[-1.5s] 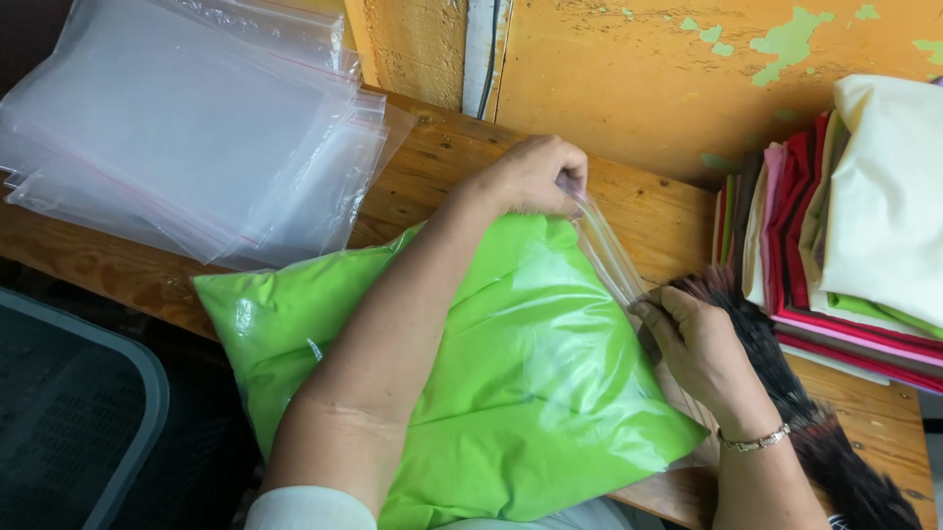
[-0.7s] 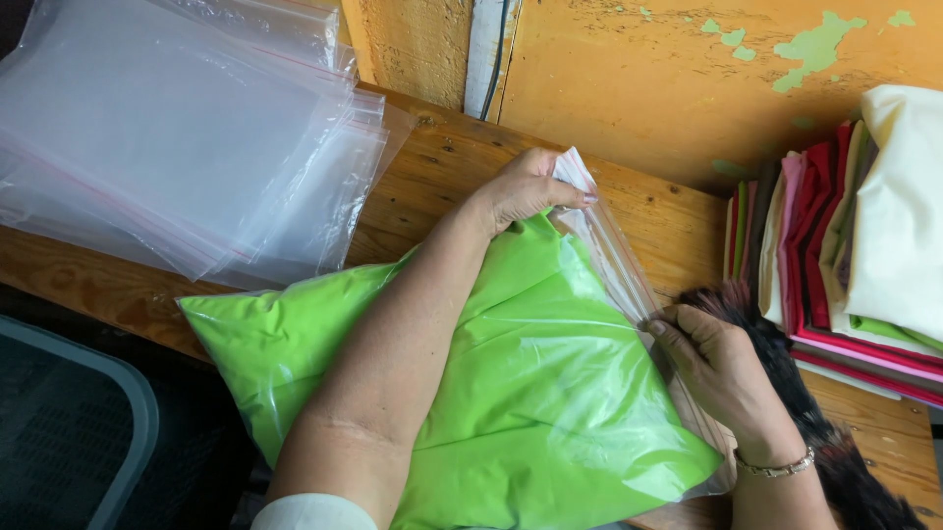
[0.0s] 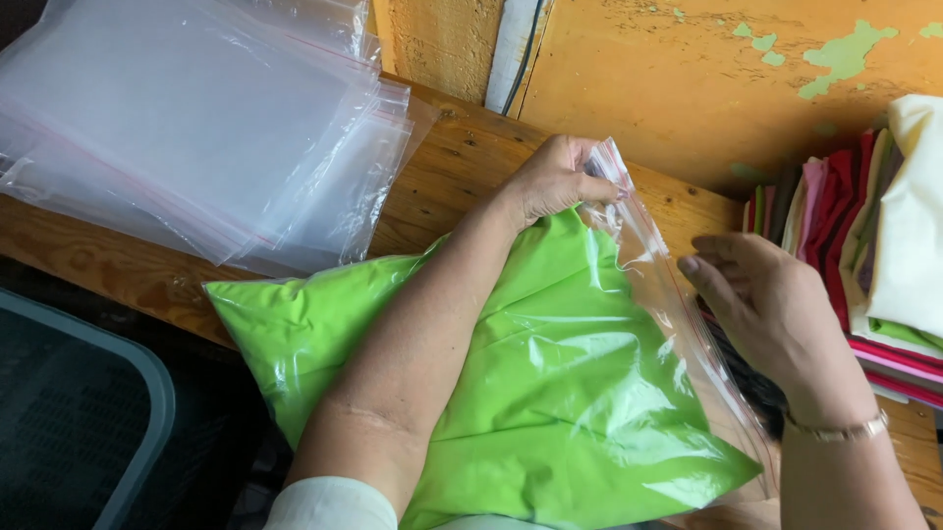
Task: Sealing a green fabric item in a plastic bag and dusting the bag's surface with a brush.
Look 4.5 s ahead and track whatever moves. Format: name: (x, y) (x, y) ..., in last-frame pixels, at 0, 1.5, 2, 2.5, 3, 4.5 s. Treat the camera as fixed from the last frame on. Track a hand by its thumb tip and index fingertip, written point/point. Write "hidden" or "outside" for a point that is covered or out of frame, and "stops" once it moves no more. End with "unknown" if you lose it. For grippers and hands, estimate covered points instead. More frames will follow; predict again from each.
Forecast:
left hand: (624, 197)/(621, 185) (632, 207)/(632, 192) (638, 216)/(636, 199) (635, 215)/(634, 195) (633, 217)/(632, 195) (630, 223)/(639, 200)
right hand: (686, 266)/(690, 254) (640, 250)/(635, 250) (639, 238)/(639, 244) (651, 257)/(648, 258) (645, 258)/(642, 263) (627, 249)/(634, 241)

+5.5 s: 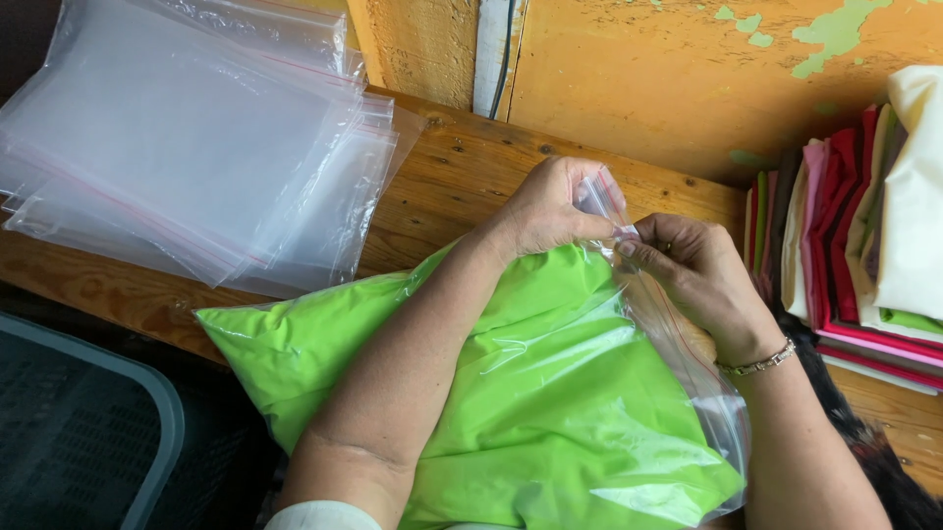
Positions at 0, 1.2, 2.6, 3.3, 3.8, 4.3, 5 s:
left hand: (615, 233)/(628, 207) (615, 225)/(623, 207) (589, 172)/(572, 199) (572, 152)/(552, 177) (594, 211)/(594, 197) (591, 196)/(585, 187) (575, 184)/(569, 182)
right hand: (612, 250)/(612, 256) (611, 246)/(612, 248) (607, 259)/(614, 283) (647, 322)/(656, 342) (649, 295)/(646, 310) (650, 300)/(657, 323) (645, 310)/(654, 333)

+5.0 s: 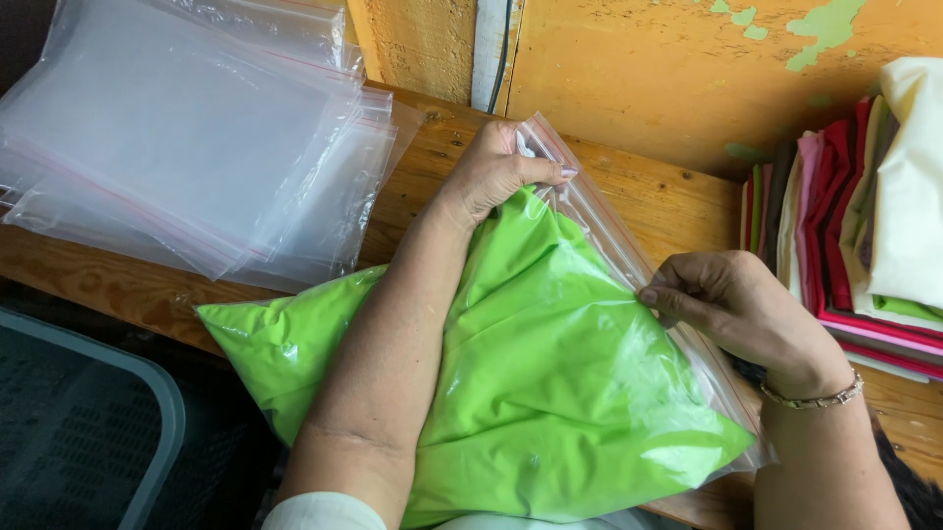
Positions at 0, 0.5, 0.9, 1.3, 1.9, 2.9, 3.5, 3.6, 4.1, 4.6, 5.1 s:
clear zip bag with green fabric: (489, 365) (485, 359) (481, 351) (479, 350) (478, 344) stops
left hand: (574, 174)/(568, 172) (546, 159)/(540, 150) (535, 155)/(530, 143) (525, 151)/(517, 138) (505, 139)/(498, 130) (499, 138)/(492, 127) (504, 142)/(496, 132) (504, 142)/(496, 131) (503, 141)/(497, 130) (501, 138)/(494, 129) (493, 134)/(489, 126)
right hand: (643, 299)/(652, 321) (657, 305)/(650, 322) (664, 310)/(671, 332) (687, 316)/(702, 346) (699, 322)/(729, 348) (750, 359)/(741, 326) (724, 354)/(730, 361) (696, 355)/(747, 372) (701, 331)/(740, 371) (742, 349)/(748, 381) (741, 346)/(730, 347)

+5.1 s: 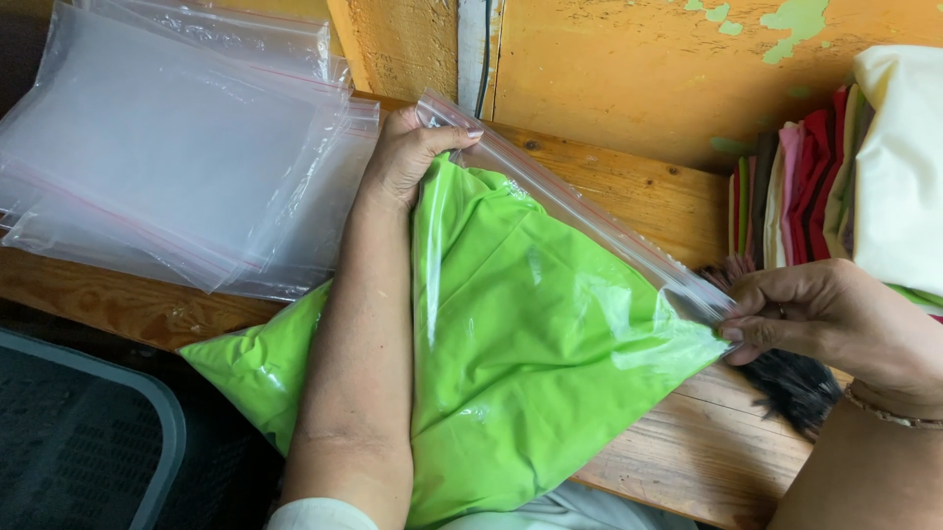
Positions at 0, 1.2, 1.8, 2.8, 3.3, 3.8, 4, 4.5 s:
right hand: (731, 336)/(720, 338) (707, 326)/(708, 343) (733, 334)/(708, 334) (689, 308)/(686, 333) (679, 312)/(681, 332) (695, 309)/(667, 298) (704, 308)/(685, 312) (666, 289)/(655, 308)

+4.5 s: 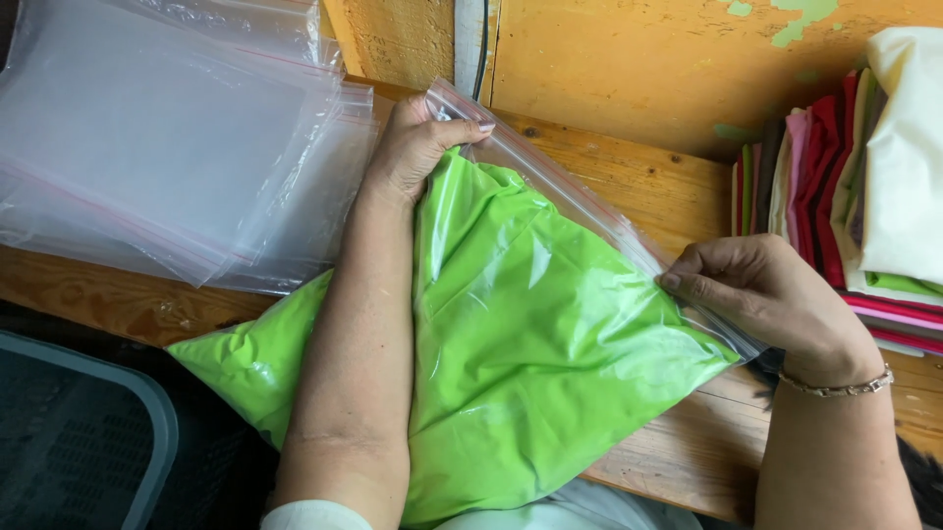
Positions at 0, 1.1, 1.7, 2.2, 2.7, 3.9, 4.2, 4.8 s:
clear zip bag with green fabric: (467, 340) (467, 341) (469, 344) (468, 346) (472, 353) (476, 353) stops
left hand: (490, 131)/(484, 125) (491, 132)/(487, 124) (500, 135)/(494, 127) (505, 135)/(499, 125) (522, 144)/(513, 135) (530, 140)/(520, 127) (536, 142)/(526, 129) (548, 148)/(539, 136)
right hand: (672, 281)/(660, 301) (657, 278)/(657, 290) (645, 273)/(642, 281) (662, 283)/(644, 278) (638, 275)/(638, 286) (631, 268)/(631, 281) (644, 260)/(629, 254) (635, 267)/(633, 280)

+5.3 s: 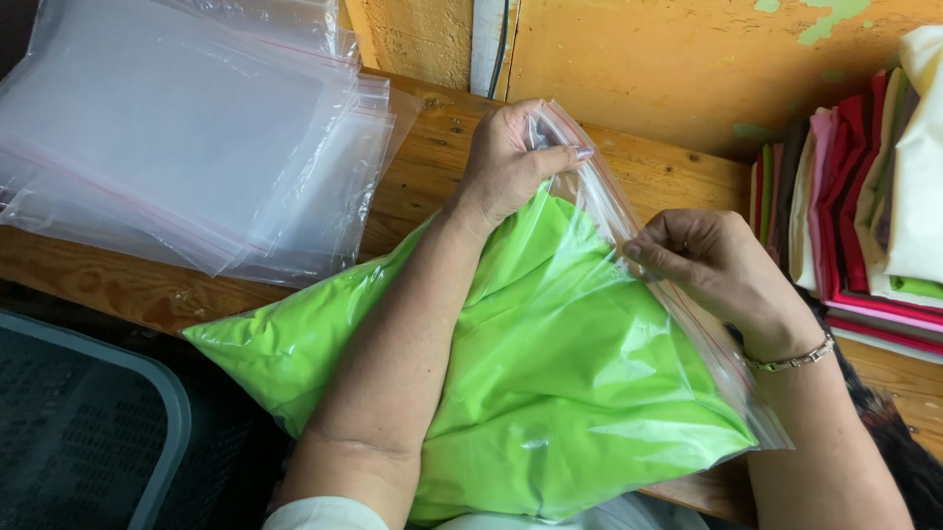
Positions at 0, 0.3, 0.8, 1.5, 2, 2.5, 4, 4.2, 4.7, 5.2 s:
clear zip bag with green fabric: (494, 361) (487, 352) (483, 347) (485, 351) (486, 351) (483, 354) (484, 356) (483, 355) (472, 363) (476, 362)
left hand: (589, 153)/(573, 149) (551, 132)/(541, 127) (543, 137)/(532, 123) (567, 142)/(554, 132) (564, 138)/(555, 129) (570, 145)/(562, 133) (562, 130)/(559, 133) (564, 129)/(554, 140) (588, 151)/(550, 115) (676, 119)/(653, 95)
right hand: (626, 251)/(633, 272) (656, 292)/(667, 314) (682, 327)/(720, 353) (733, 378)/(728, 398) (672, 317)/(680, 306) (676, 326)/(679, 309) (630, 283)/(658, 315) (697, 366)/(724, 401) (699, 426)/(723, 392) (655, 330)/(657, 287)

